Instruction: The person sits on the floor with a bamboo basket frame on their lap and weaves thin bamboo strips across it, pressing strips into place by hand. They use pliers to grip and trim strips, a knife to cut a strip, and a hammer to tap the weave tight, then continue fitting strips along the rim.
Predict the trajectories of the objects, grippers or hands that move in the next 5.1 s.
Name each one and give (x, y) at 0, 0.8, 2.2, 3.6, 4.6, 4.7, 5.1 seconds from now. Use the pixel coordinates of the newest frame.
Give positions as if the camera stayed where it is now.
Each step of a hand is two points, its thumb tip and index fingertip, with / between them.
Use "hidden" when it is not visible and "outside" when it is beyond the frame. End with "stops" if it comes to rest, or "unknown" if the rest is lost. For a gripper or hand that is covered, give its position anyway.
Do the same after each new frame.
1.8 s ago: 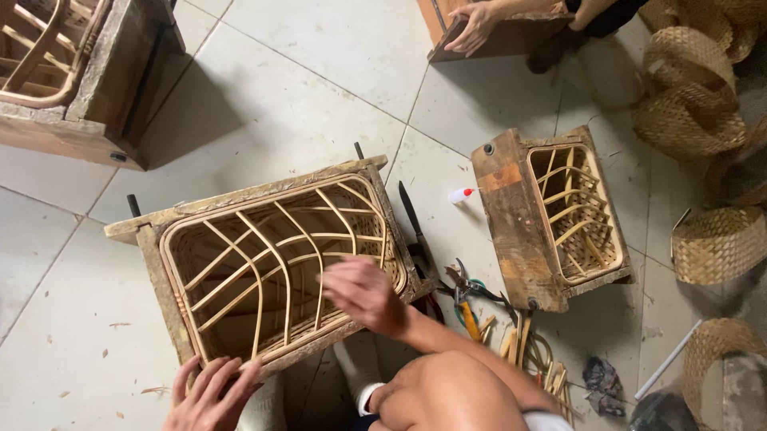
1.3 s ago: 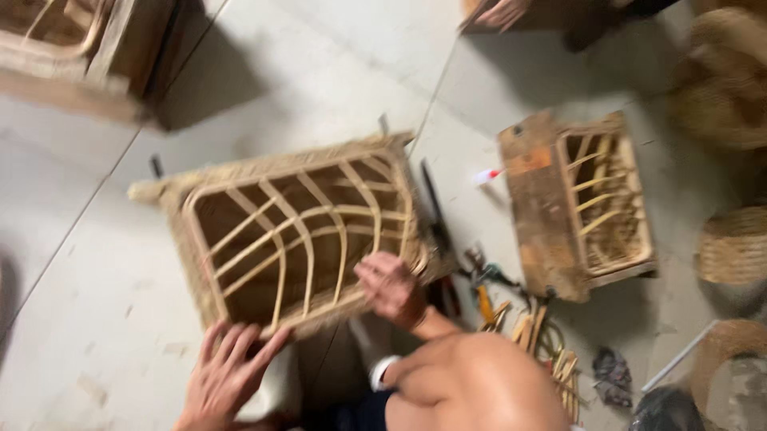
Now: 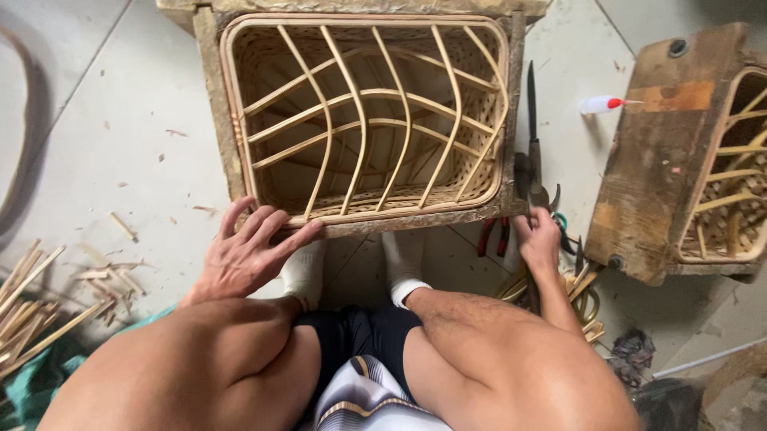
large bamboo basket in wooden mold: (369, 117) (371, 117) (375, 114) (368, 111) (368, 131) (367, 129) (353, 135)
dark metal hammer: (536, 201) (506, 240) (286, 237) (494, 4) (548, 40) (556, 39) (575, 142)
left hand: (277, 246)/(320, 217) (279, 243)/(318, 217) (218, 203)/(238, 184) outside/(265, 2) outside/(256, 9) outside/(254, 2) (221, 30)/(220, 18)
right hand: (515, 208)/(526, 214) (503, 288)/(503, 282) (333, 253)/(318, 217) (499, 52)/(503, 14) (549, 65)/(540, 60) (549, 68)/(540, 63) (567, 164)/(552, 160)

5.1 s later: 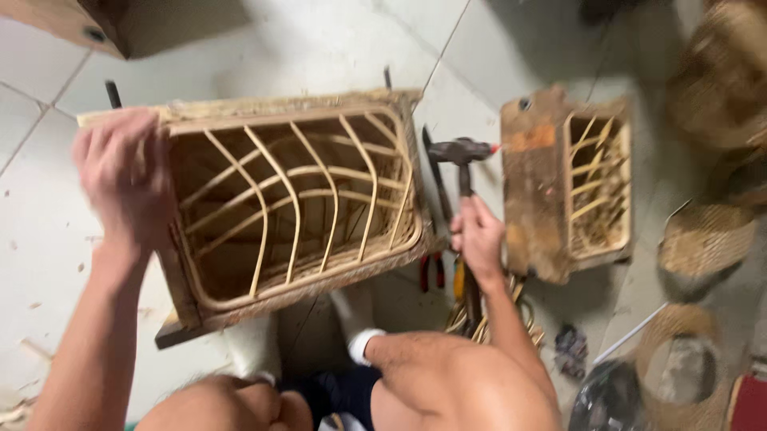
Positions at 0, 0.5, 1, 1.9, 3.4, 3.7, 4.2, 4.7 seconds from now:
large bamboo basket in wooden mold: (288, 210) (290, 198) (293, 195) (309, 184) (293, 158) (289, 164) (296, 175) (299, 190)
dark metal hammer: (465, 186) (447, 245) (429, 286) (398, 303) (247, 223) (227, 178) (266, 301) (291, 305)
left hand: (156, 144)/(155, 135) (252, 325)/(247, 285) (223, 329)/(263, 292) (201, 278)/(177, 243) (225, 271)/(189, 244) (246, 301)/(178, 241) (225, 325)/(187, 267) (224, 324)/(131, 274)
right hand: (465, 202)/(454, 200) (445, 263)/(443, 256) (433, 305)/(438, 286) (456, 291)/(458, 272) (255, 243)/(232, 215) (234, 197)/(210, 176) (289, 310)/(257, 285) (315, 315)/(288, 289)

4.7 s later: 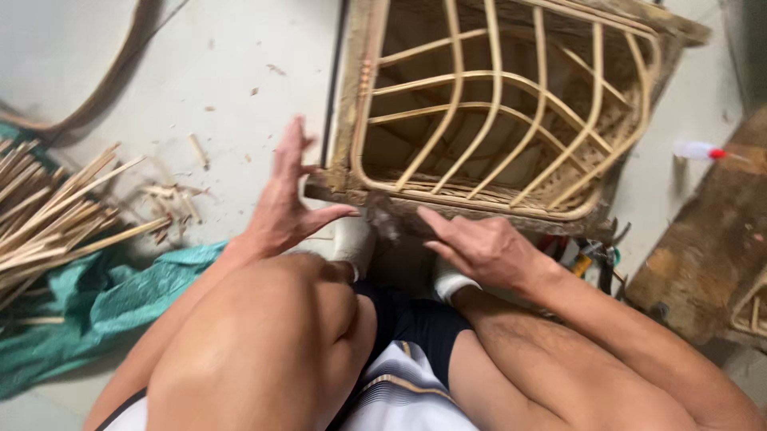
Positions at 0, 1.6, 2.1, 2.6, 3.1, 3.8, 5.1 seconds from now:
large bamboo basket in wooden mold: (497, 105) (481, 109) (493, 108) (477, 102) (483, 82) (495, 94) (493, 108)
dark metal hammer: (413, 225) (613, 301) (554, 297) (509, 278) stops
left hand: (352, 212)/(295, 120) (373, 212)/(389, 175) (377, 202)/(387, 176) (362, 194)/(379, 165) (332, 105)/(326, 36) (407, 136)/(368, 63) (398, 155)/(397, 117)
right hand: (439, 248)/(430, 210) (538, 387)/(527, 358) (556, 421)/(538, 381) (554, 251)/(585, 227) (531, 251)/(538, 224) (621, 175)/(629, 161) (540, 273)/(555, 263)

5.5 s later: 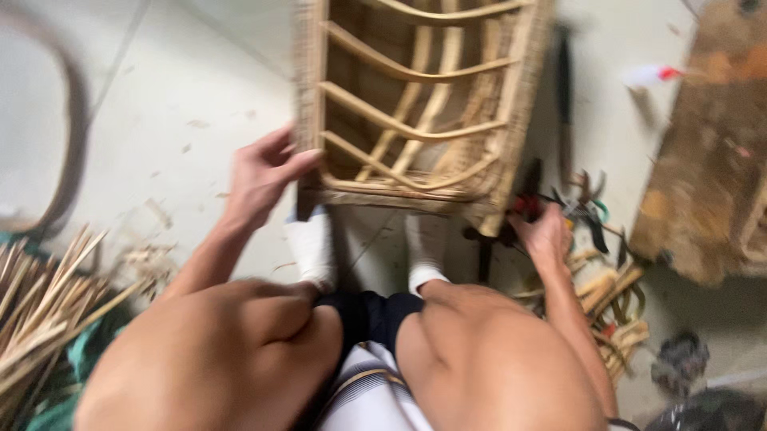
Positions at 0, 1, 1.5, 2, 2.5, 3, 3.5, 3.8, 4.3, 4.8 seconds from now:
large bamboo basket in wooden mold: (419, 90) (433, 41) (426, 46) (421, 51) (408, 65) (414, 90) (411, 92) (411, 81) (413, 63) (414, 62)
red-handled pliers: (530, 201) (348, 127) (339, 126) (415, 117) (506, 206) (569, 244) (577, 221) (585, 238) (590, 242) (646, 117)
left hand: (313, 155)/(310, 125) (331, 120)/(313, 88) (333, 122)/(315, 89) (320, 154)/(308, 111) (300, 194)/(288, 179) (332, 209)/(367, 184) (329, 207)/(367, 187) (326, 208)/(368, 188) (346, 207)/(351, 169) (345, 206)/(350, 172)
right hand: (513, 217)/(534, 206) (428, 166)/(417, 147) (414, 158)/(423, 146) (487, 165)/(466, 129) (552, 252)/(541, 211) (583, 284)/(584, 251) (600, 270)/(591, 227) (589, 273)/(593, 245) (585, 273)/(584, 267) (617, 172)/(675, 138)

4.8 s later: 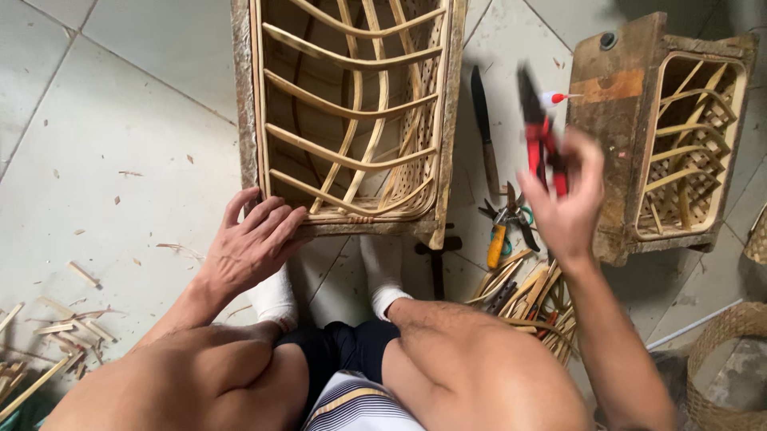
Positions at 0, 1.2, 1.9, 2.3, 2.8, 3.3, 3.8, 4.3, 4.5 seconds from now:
large bamboo basket in wooden mold: (350, 102) (330, 87) (352, 120) (355, 123) (358, 126) (354, 133) (361, 125) (362, 127) (361, 121)
dark metal hammer: (436, 267) (436, 267) (444, 268) (477, 273) (497, 243) (451, 272) (438, 264) stops
red-handled pliers: (541, 134) (468, 200) (465, 193) stops
left hand: (301, 237)/(303, 205) (288, 243)/(293, 210) (303, 237)/(299, 206) (311, 236)/(303, 202) (309, 238)/(304, 204) (281, 241)/(310, 218) (241, 209)/(233, 183) (273, 200)/(255, 158) (272, 196)/(254, 156)
right hand: (528, 179)/(563, 148) (455, 214)/(484, 189) (422, 261)/(448, 247) (456, 278)/(464, 268) (486, 256)/(494, 247) (438, 272)/(444, 271) (415, 250)/(423, 244) (423, 258)/(429, 255) (419, 253)/(426, 253)

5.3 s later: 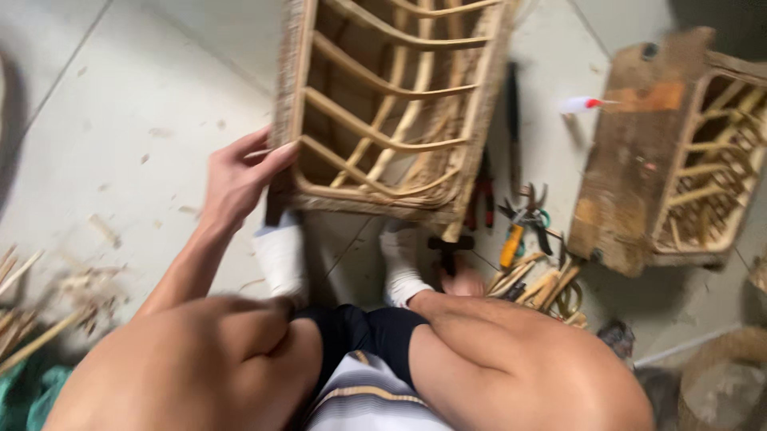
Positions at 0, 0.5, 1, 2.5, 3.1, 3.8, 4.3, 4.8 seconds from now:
large bamboo basket in wooden mold: (393, 96) (366, 94) (377, 103) (384, 39) (391, 45) (395, 41) (404, 36) (405, 38)
dark metal hammer: (448, 260) (467, 273) (467, 273) (467, 273) (456, 262) outside (552, 55) (558, 141)
left hand: (288, 149)/(285, 129) (275, 160)/(268, 140) (309, 218)/(336, 195) (330, 197)/(337, 155) (330, 193)/(337, 153) (332, 190)/(336, 152) (337, 192)/(336, 148) (303, 130)/(285, 94)
right hand: (436, 245)/(442, 252) (509, 212)/(507, 224) (436, 220)/(463, 187) (456, 172)/(447, 158) (447, 241)/(449, 242) outside (541, 79)/(527, 99) (551, 152)/(534, 167)

